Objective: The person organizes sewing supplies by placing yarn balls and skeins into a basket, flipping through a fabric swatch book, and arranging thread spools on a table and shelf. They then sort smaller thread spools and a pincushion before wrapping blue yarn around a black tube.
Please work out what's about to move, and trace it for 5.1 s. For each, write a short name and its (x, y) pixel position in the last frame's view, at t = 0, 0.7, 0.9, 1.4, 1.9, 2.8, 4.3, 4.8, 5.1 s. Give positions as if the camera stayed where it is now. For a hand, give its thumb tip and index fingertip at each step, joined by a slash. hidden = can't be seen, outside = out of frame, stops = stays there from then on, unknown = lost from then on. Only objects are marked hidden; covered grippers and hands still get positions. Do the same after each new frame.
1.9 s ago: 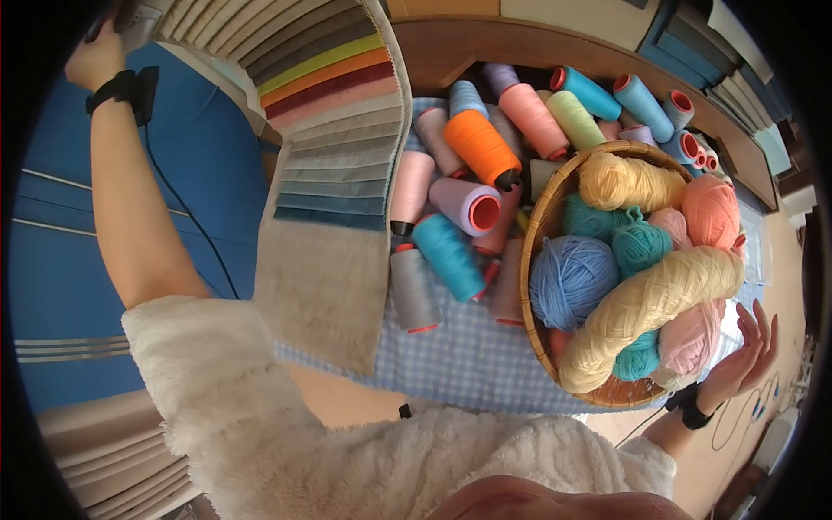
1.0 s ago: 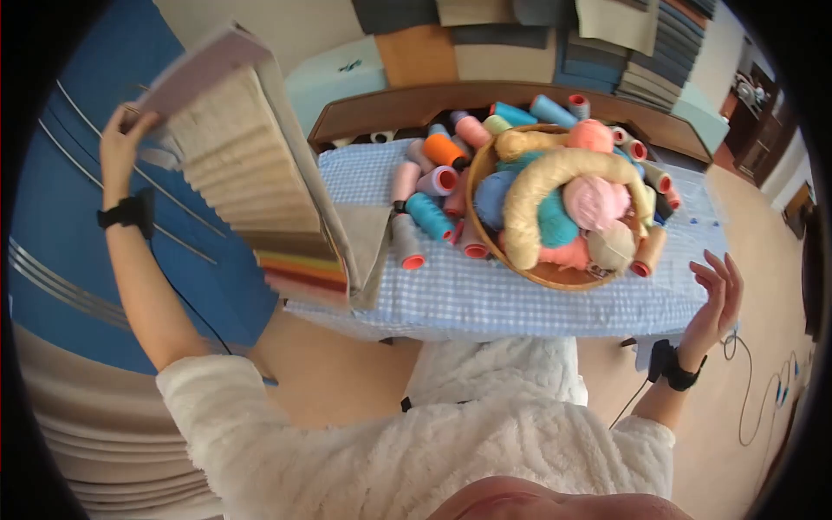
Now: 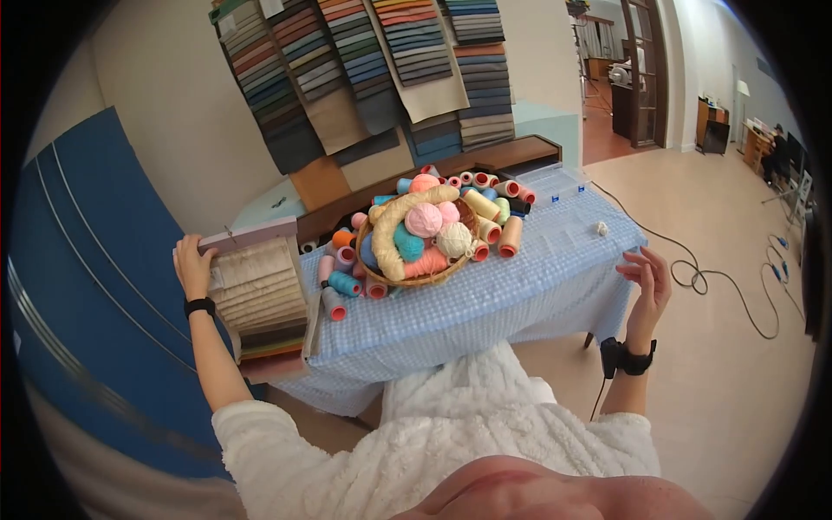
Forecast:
fabric swatch book with lilac hanger: (263, 302) (246, 296) (255, 292) (265, 303) (264, 306) (240, 243) (213, 120) (230, 80) (243, 59)
left hand: (212, 250)/(201, 240) (189, 245)/(176, 235) (204, 242)/(192, 228) (229, 267)/(216, 253) (252, 268)/(240, 260) (183, 155)/(180, 155) (181, 39)/(176, 45) (197, 4)/(193, 13) outside/(213, 1)
right hand: (648, 263)/(641, 247) (568, 243)/(559, 228) (456, 233)/(447, 212) (260, 242)/(264, 237) (234, 238)/(237, 238) (376, 123)/(375, 110) (322, 39)/(315, 36) (326, 33)/(321, 31) (342, 25)/(339, 22)

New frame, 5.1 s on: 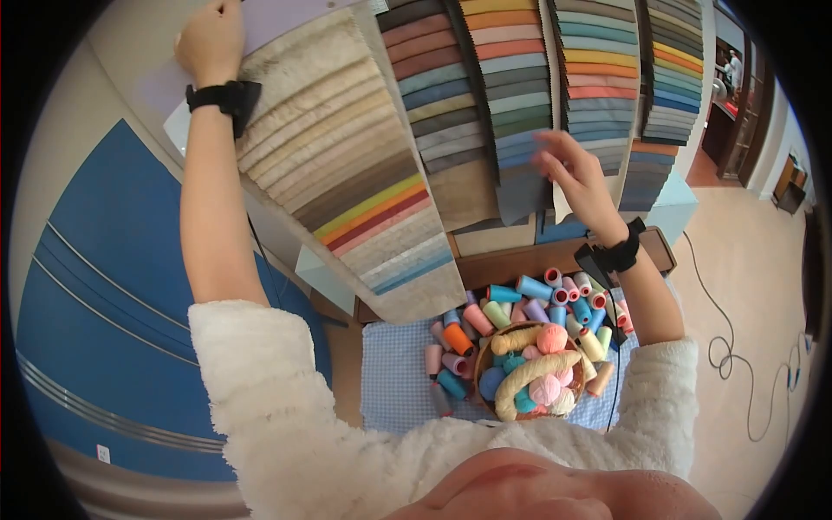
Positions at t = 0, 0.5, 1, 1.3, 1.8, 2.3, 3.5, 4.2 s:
fabric swatch book with lilac hanger: (338, 162) (390, 207) (388, 207) (389, 208) (386, 217) (380, 225) (310, 163) (359, 213)
left hand: outside/(228, 13) (345, 17)/(329, 36) (195, 149)/(200, 106) (262, 194)/(245, 179) (332, 191)/(328, 189) (324, 180)/(312, 159) (186, 83)/(186, 87) (274, 113)/(264, 95)
right hand: (546, 158)/(536, 135) outside (344, 19)/(352, 25) (349, 25)/(362, 33) (335, 45)/(346, 51) (340, 50)/(352, 60) (412, 23)/(409, 5) (303, 53)/(310, 52)

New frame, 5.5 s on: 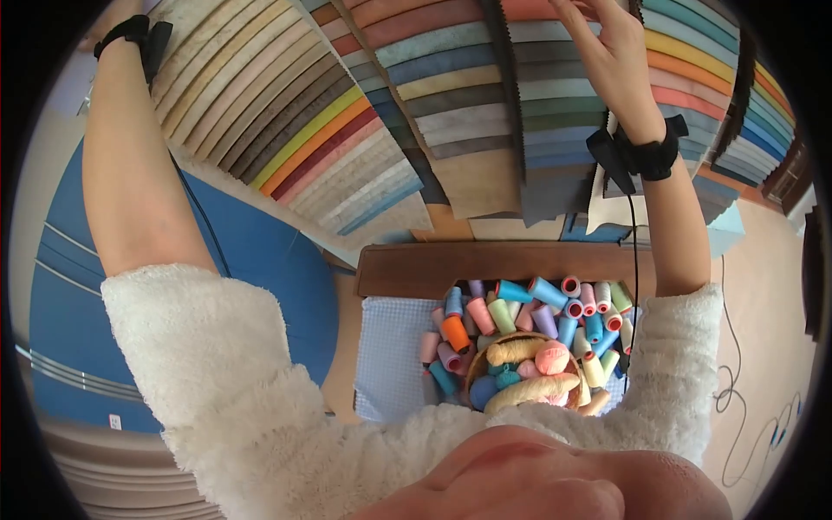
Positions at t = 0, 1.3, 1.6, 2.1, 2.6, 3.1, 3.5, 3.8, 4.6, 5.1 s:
fabric swatch book with lilac hanger: (279, 117) (276, 101) (284, 95) (369, 77) (374, 65) (371, 62) (373, 65) (373, 71) (401, 200) (401, 200)
right hand: outside (593, 31)/(580, 8) (590, 32)/(578, 10) (627, 54)/(613, 34) (680, 117)/(673, 100) (760, 189)/(772, 138) (632, 251)/(635, 206) (528, 295)/(525, 269) (583, 361)/(590, 308) outside

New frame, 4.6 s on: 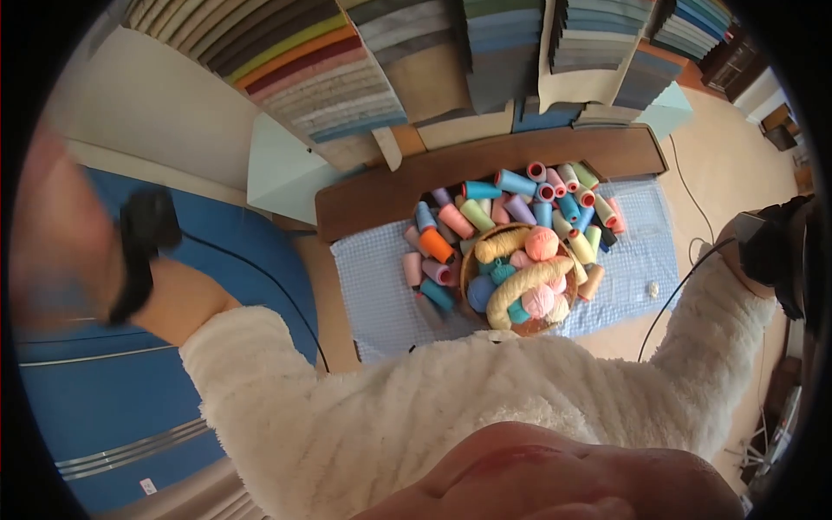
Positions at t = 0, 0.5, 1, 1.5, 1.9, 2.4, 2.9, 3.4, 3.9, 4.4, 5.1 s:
right hand: (611, 175)/(602, 118) outside (561, 457)/(546, 460) (546, 381)/(535, 370) (536, 420)/(528, 414) (577, 456)/(584, 447) (624, 394)/(630, 372) (572, 358)/(566, 350) (588, 447)/(593, 443) unknown

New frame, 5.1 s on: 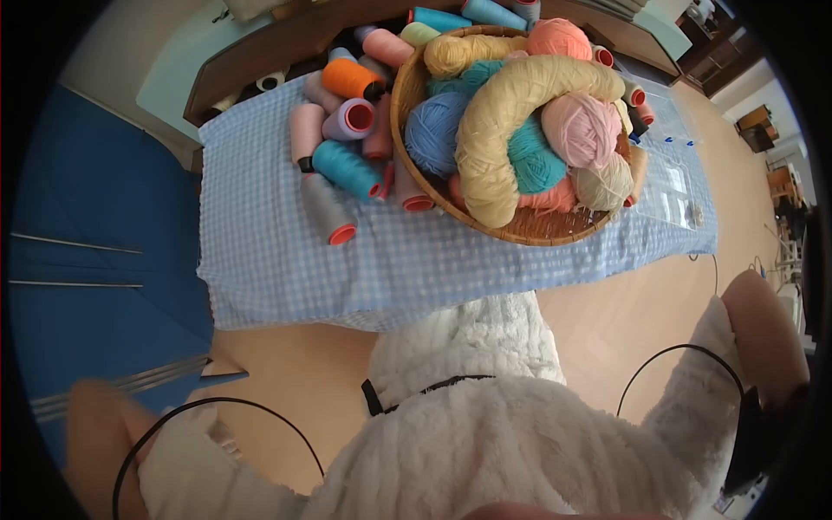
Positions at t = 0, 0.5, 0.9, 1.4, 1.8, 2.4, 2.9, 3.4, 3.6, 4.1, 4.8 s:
long cream yarn skein: (514, 94) (514, 94) (514, 94) (514, 94) (514, 94) (514, 94) (514, 94) (514, 94) (529, 81) (520, 57) (502, 81)

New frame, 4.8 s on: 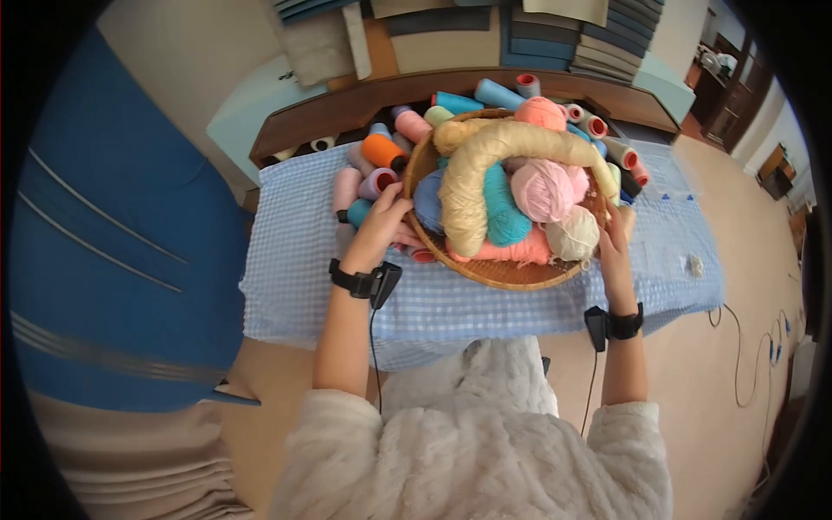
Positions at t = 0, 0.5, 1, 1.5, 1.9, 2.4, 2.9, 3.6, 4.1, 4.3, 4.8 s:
shiny cream thread spool: (322, 143) (322, 143) (322, 143) (322, 143) (322, 143) (322, 143) (322, 143) (317, 148) (310, 166) (323, 193) (328, 200)
left hand: (409, 196)/(414, 188) (370, 239)/(365, 216) (252, 327)/(248, 331) (254, 311)/(238, 300) (246, 314)/(236, 316) (244, 305)/(226, 295) (315, 178)/(288, 166) (319, 143)/(308, 144) (301, 187)/(290, 173) (309, 216)/(308, 205) (279, 155)/(276, 153)
right hand: (596, 223)/(602, 199) (599, 228)/(603, 202) (604, 222)/(594, 205) (606, 227)/(601, 207) (603, 233)/(594, 211) (605, 232)/(596, 212) (609, 236)/(599, 219) (610, 244)/(606, 228) (607, 240)/(603, 222) (609, 239)/(604, 222) (614, 242)/(607, 229)

